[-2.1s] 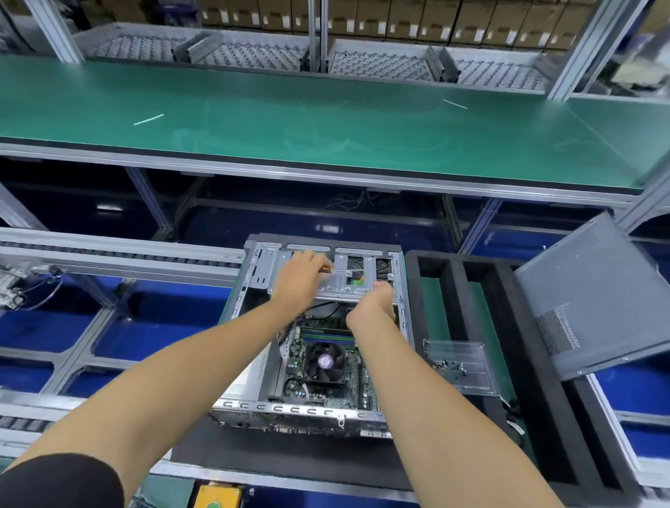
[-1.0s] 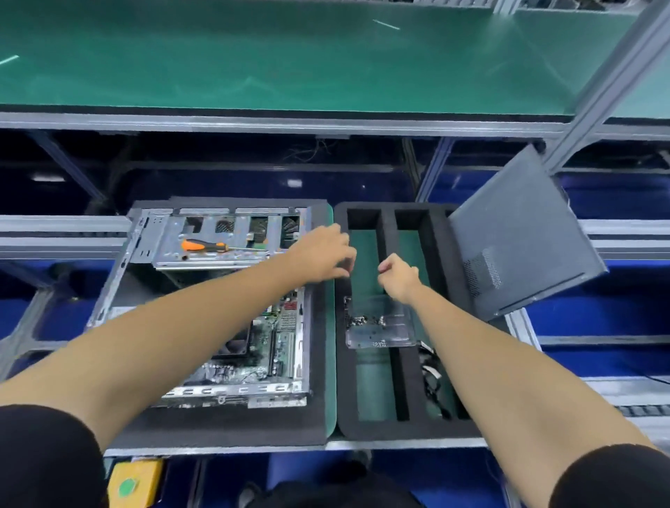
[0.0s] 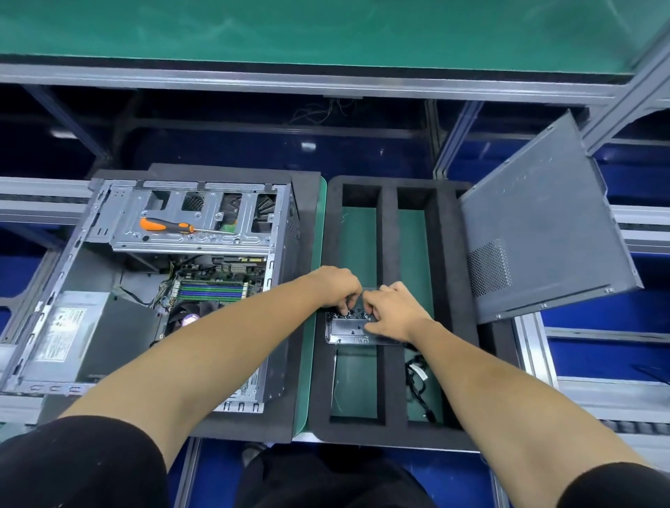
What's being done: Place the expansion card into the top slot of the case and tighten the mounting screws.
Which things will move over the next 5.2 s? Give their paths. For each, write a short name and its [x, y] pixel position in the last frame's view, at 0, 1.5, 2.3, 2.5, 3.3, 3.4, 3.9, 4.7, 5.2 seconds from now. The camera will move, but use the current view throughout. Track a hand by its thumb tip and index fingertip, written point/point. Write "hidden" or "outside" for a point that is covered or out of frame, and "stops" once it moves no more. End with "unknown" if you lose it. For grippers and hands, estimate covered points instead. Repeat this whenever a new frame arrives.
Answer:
left hand: [338, 313]/[344, 307] [341, 292]/[350, 294] [343, 298]/[352, 298] [344, 296]/[352, 297] [346, 311]/[348, 298] [344, 310]/[348, 296] [342, 307]/[348, 294] [345, 305]/[349, 294] [347, 303]/[351, 292]
right hand: [367, 325]/[372, 315] [364, 325]/[368, 311] [366, 317]/[377, 311] [371, 314]/[378, 310] [375, 312]/[382, 305] [372, 312]/[379, 304] [366, 313]/[370, 301] [363, 312]/[369, 299] [364, 309]/[371, 305]

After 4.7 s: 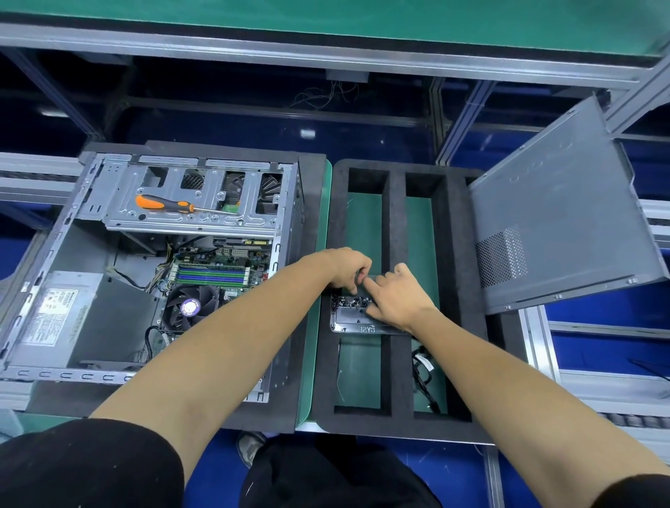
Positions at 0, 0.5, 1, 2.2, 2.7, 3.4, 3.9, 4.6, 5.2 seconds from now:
left hand: [351, 293]/[355, 281] [353, 291]/[357, 280] [380, 262]/[381, 279] [370, 301]/[368, 293] [372, 301]/[370, 289] [379, 252]/[372, 259] [278, 182]/[269, 187] [168, 165]/[179, 184] [160, 169]/[153, 176]
right hand: [369, 301]/[375, 287] [370, 297]/[377, 293] [385, 259]/[388, 266] [387, 309]/[389, 307] [391, 303]/[394, 300] [395, 271]/[395, 267] [313, 186]/[308, 180] [165, 175]/[165, 177] [167, 174]/[157, 167]

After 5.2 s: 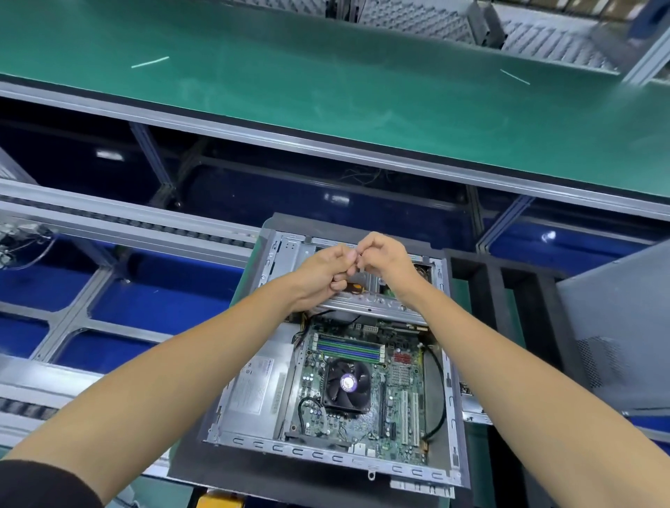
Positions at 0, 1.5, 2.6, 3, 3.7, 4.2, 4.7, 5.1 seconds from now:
orange and black screwdriver: [352, 288] [405, 214] [404, 220] [419, 233] [440, 240] [434, 244] [419, 261] [413, 264]
small metal screw: hidden [367, 255] [363, 256] [375, 259] [393, 266] [390, 275] [388, 296] [386, 302]
left hand: [354, 256]/[354, 263] [362, 264]/[370, 265] [359, 260]/[365, 259] [372, 264]/[374, 258] [371, 307]/[359, 322] [403, 324]/[386, 330] [392, 319]/[377, 341] [392, 319]/[377, 340]
right hand: [360, 261]/[356, 255] [429, 192]/[432, 180] [417, 191]/[422, 198] [439, 203]/[438, 214] [465, 218]/[465, 223] [453, 223]/[456, 227] [431, 233]/[434, 240] [422, 238]/[427, 243]

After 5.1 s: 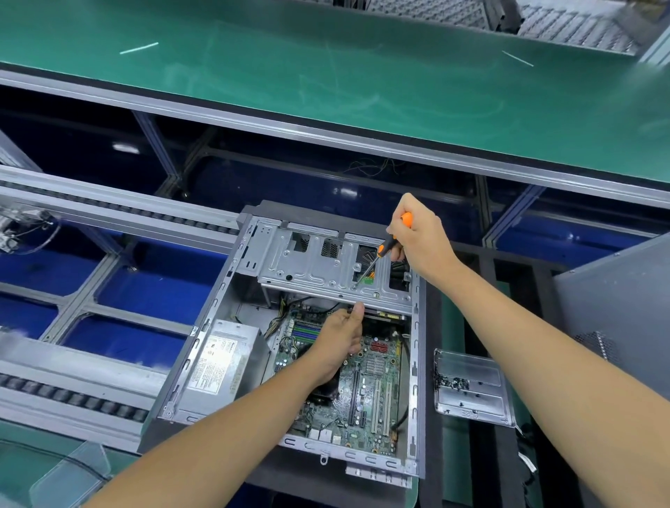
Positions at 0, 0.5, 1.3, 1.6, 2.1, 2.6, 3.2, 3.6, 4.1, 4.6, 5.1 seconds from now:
orange and black screwdriver: [383, 249] [363, 253] [358, 254] [359, 254] [360, 252] [362, 256] [360, 259] [359, 258] [366, 257] [362, 255] [360, 255]
right hand: [393, 222]/[396, 226] [356, 228]/[358, 232] [353, 238]/[361, 238] [363, 243]/[364, 242] [365, 235]/[368, 237] [368, 248]/[370, 243] [359, 237]/[372, 233] [370, 235]/[360, 238] [384, 235]/[376, 241] [368, 228]/[374, 235] [366, 232]/[373, 236]

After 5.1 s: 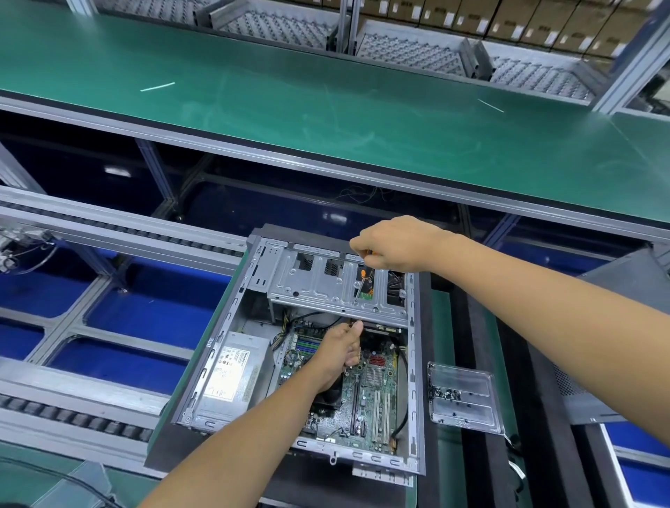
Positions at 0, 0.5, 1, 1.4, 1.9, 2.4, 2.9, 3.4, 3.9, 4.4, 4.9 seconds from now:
right hand: [368, 253]/[375, 256] [383, 260]/[376, 261] [373, 262]/[372, 259] [368, 265]/[375, 260] [364, 261]/[373, 255] [365, 263]/[365, 259] [368, 264]/[367, 262] [360, 260]/[369, 259] [369, 260]/[365, 258] [370, 258]/[360, 254] [363, 257]/[364, 256]

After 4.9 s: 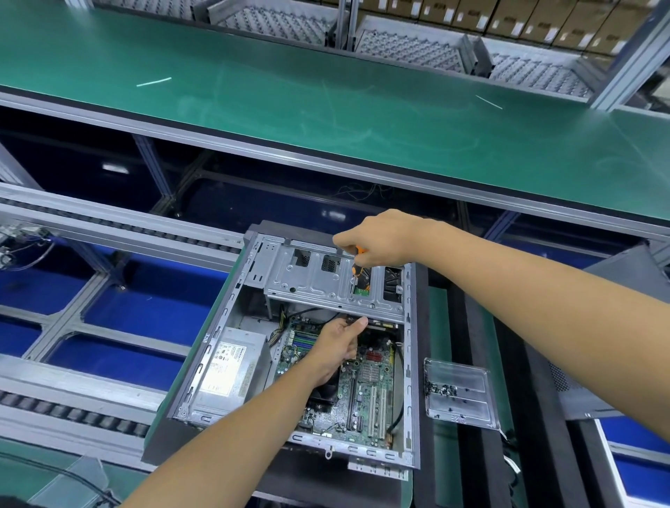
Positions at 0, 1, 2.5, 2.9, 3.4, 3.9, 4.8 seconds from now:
orange and black screwdriver: [356, 267] [358, 270] [362, 270] [370, 266] [410, 271] [413, 277] [418, 273]
left hand: [366, 321]/[350, 329] [366, 321]/[354, 328] [353, 294]/[345, 289] [364, 291]/[355, 285] [399, 296]/[391, 294] [401, 300]/[393, 294] [401, 306]/[395, 303]
right hand: [359, 253]/[360, 251] [362, 263]/[364, 252] [366, 256]/[373, 253] [375, 252]/[382, 249] [412, 258]/[420, 253] [416, 263]/[423, 261] [424, 261]/[431, 258]

